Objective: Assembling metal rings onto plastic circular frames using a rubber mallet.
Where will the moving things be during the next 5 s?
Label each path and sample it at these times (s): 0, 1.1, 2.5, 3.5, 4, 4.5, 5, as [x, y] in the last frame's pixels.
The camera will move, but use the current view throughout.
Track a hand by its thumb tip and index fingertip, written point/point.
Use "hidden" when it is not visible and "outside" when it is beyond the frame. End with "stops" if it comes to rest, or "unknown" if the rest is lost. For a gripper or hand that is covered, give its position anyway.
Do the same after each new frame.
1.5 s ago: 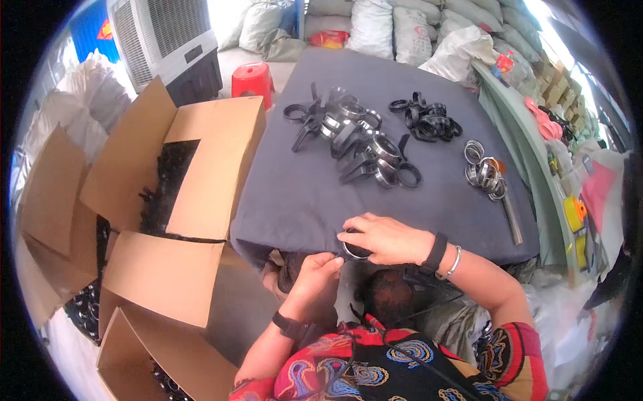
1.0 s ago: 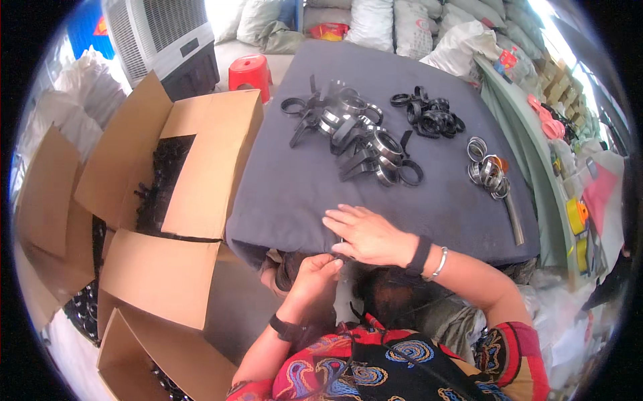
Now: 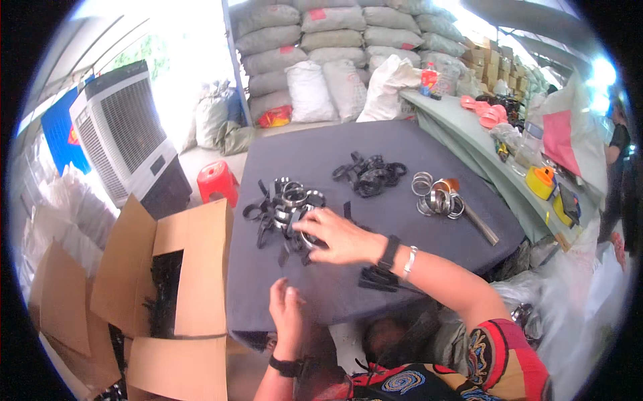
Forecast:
black plastic circular frame: [313, 238] [313, 216] stops
shiny metal ring: [313, 236] [312, 212] stops
black plastic circular frame: hidden [373, 181] [350, 270] [334, 306] stops
shiny metal ring: hidden hidden [405, 235] [375, 278] [362, 292] [365, 294] [383, 275]
left hand: [293, 289]/[296, 283] [317, 291]/[315, 290] [341, 291]/[331, 302] [322, 328]/[326, 337] stops
right hand: [315, 257]/[298, 225] [378, 188]/[380, 174] [418, 230]/[416, 235] [389, 284]/[371, 268] [376, 302]/[357, 283] [372, 316]/[365, 272] [377, 290]/[380, 258]

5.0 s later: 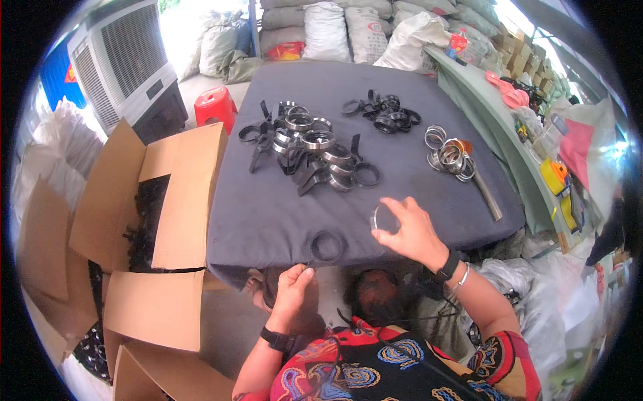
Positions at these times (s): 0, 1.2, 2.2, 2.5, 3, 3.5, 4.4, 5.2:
black plastic circular frame: [327, 247] [325, 247] [320, 251] [321, 225] [321, 179] [321, 133] [316, 140] [316, 140]
shiny metal ring: [385, 221] [366, 233] [321, 248] [321, 221] [321, 175] [322, 130] [317, 137] [317, 137]
black plastic circular frame: hidden hidden hidden hidden hidden hidden [405, 149] [353, 218]
left hand: [311, 270]/[314, 282] [310, 272]/[312, 282] [315, 270]/[318, 281] [313, 273]/[317, 284] [309, 272]/[315, 281] [310, 228]/[307, 225] [314, 231]/[310, 229] [341, 241]/[323, 249]
right hand: [376, 236]/[384, 202] [382, 243]/[362, 223] [330, 265]/[311, 237] [296, 252]/[296, 227] [296, 254]/[295, 226] [317, 148]/[315, 117] [416, 149]/[411, 136] [425, 178]/[428, 172]

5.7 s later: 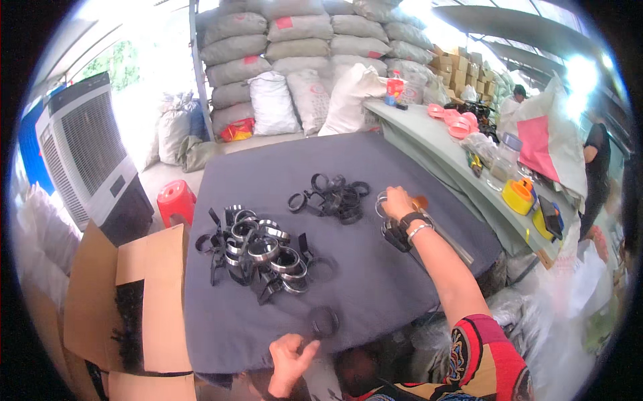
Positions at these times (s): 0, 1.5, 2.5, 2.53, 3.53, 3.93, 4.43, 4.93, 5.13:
black plastic circular frame: [323, 322] [315, 326] [318, 315] [319, 315] [308, 315] [293, 320] [280, 331] [276, 325] [276, 326]
left hand: [317, 345]/[298, 351] [313, 346]/[292, 355] [311, 336]/[294, 345] [312, 336]/[294, 345] [312, 341]/[303, 345] [306, 337]/[295, 342] [296, 351]/[277, 339] [290, 347]/[274, 340] [288, 347]/[273, 335]
right hand: [382, 204]/[387, 195] [354, 230]/[364, 226] [429, 304]/[436, 302] [430, 303]/[437, 301] [348, 350]/[349, 353] [369, 350]/[369, 354] [339, 375]/[339, 379] [343, 397]/[343, 400] outside

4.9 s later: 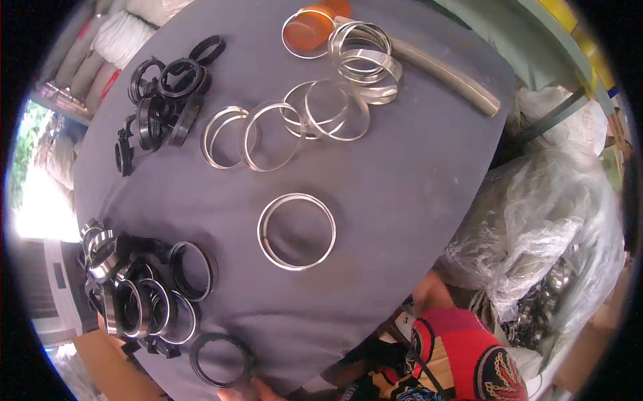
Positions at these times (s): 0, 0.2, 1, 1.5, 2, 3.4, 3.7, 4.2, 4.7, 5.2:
black plastic circular frame: [221, 360] [221, 364] [230, 349] [229, 349] hidden hidden hidden hidden hidden hidden
shiny metal ring: [296, 232] [296, 232] [296, 232] [296, 232] [296, 232] [283, 248] outside outside [305, 229] [352, 283]
left hand: [257, 376]/[232, 384] [255, 379]/[225, 384] [260, 374]/[250, 384] [264, 365]/[252, 376] [245, 371]/[235, 362] [245, 367]/[238, 361] [228, 382]/[221, 367] [229, 384]/[217, 372] outside outside
right hand: [367, 315]/[369, 316] [362, 325]/[363, 326] [347, 283]/[349, 283] [366, 264]/[368, 260] [396, 282]/[379, 274] [281, 249]/[286, 235] [258, 386]/[250, 364] outside [284, 225]/[289, 212] [258, 314]/[274, 300]

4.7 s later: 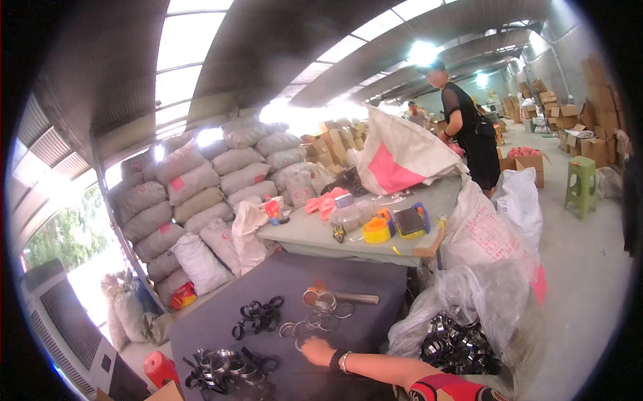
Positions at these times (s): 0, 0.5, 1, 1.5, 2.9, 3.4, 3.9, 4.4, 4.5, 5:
shiny metal ring: hidden hidden outside [283, 382] [290, 386] [286, 380] [288, 388] [285, 395] [288, 387] [297, 384]
left hand: outside/[261, 399] outside/[261, 398] outside outside outside stops
right hand: [304, 356]/[306, 354] [288, 373]/[296, 379] outside [297, 391]/[297, 388] [307, 396]/[300, 391] [305, 391]/[299, 386] [312, 397]/[310, 392] [309, 400]/[305, 396] [308, 392]/[308, 390] [305, 393]/[293, 378]

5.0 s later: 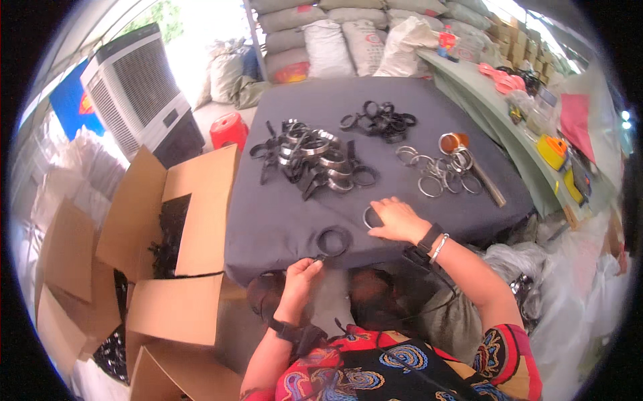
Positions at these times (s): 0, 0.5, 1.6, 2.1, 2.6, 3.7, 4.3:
black plastic circular frame: [333, 241] [329, 244] hidden hidden hidden [338, 235] [316, 243]
shiny metal ring: [376, 218] [330, 240] hidden hidden hidden [337, 233] [316, 241]
left hand: [318, 263]/[321, 269] [319, 260]/[322, 265] [337, 251]/[338, 257] [338, 252]/[338, 260] [336, 250]/[339, 257] [324, 255]/[328, 262] [306, 263]/[309, 270]
right hand: [376, 234]/[377, 207] [339, 249]/[313, 231] [319, 242]/[309, 223] [316, 240]/[306, 221] [319, 228]/[312, 210] [332, 219]/[330, 206] [475, 185]/[479, 180]

